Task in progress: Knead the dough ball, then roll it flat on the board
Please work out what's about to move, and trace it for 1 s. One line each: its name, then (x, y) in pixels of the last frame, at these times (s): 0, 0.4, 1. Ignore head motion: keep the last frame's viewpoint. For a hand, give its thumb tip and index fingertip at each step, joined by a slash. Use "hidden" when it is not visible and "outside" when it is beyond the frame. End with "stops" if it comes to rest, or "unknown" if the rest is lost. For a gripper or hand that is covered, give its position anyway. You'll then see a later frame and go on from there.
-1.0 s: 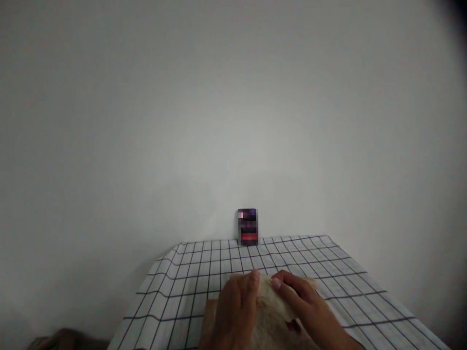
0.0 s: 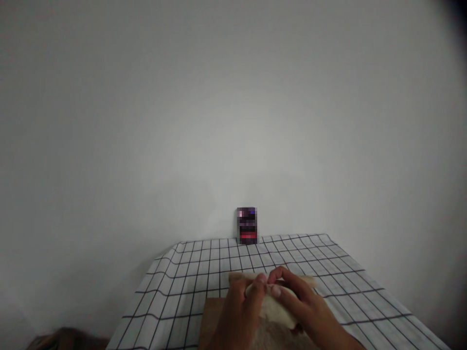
pale dough ball: (274, 305) (278, 306) (283, 312)
left hand: (261, 274)/(267, 288) (269, 280)/(270, 299) (274, 289)/(277, 301)
right hand: (268, 283)/(269, 292) (280, 272)/(272, 284) (279, 273)/(273, 286)

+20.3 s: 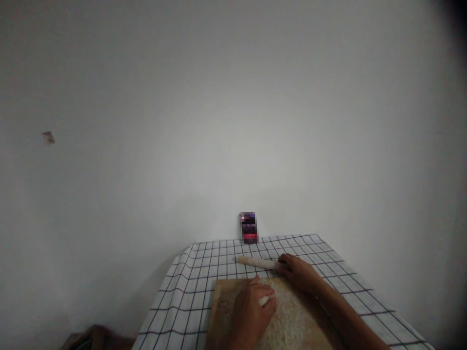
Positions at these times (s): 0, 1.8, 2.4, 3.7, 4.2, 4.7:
wooden rolling pin: (271, 265) (263, 257) (260, 260) (259, 269) (260, 269) (255, 272)
right hand: (277, 270)/(276, 260) (268, 263)/(280, 272) (268, 268)/(280, 280) (266, 272)/(283, 284) stops

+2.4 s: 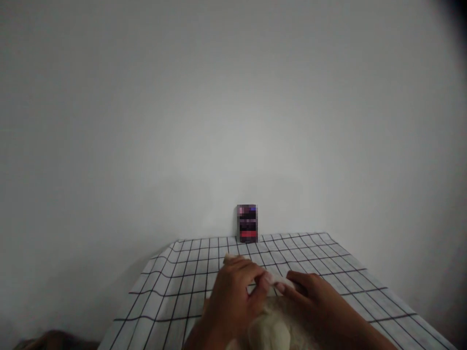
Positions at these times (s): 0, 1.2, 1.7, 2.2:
wooden rolling pin: (270, 278) (266, 288) (267, 289) (265, 300)
right hand: (278, 285)/(294, 301) (275, 293)/(299, 309) (275, 292)/(298, 310) (274, 299)/(299, 314)

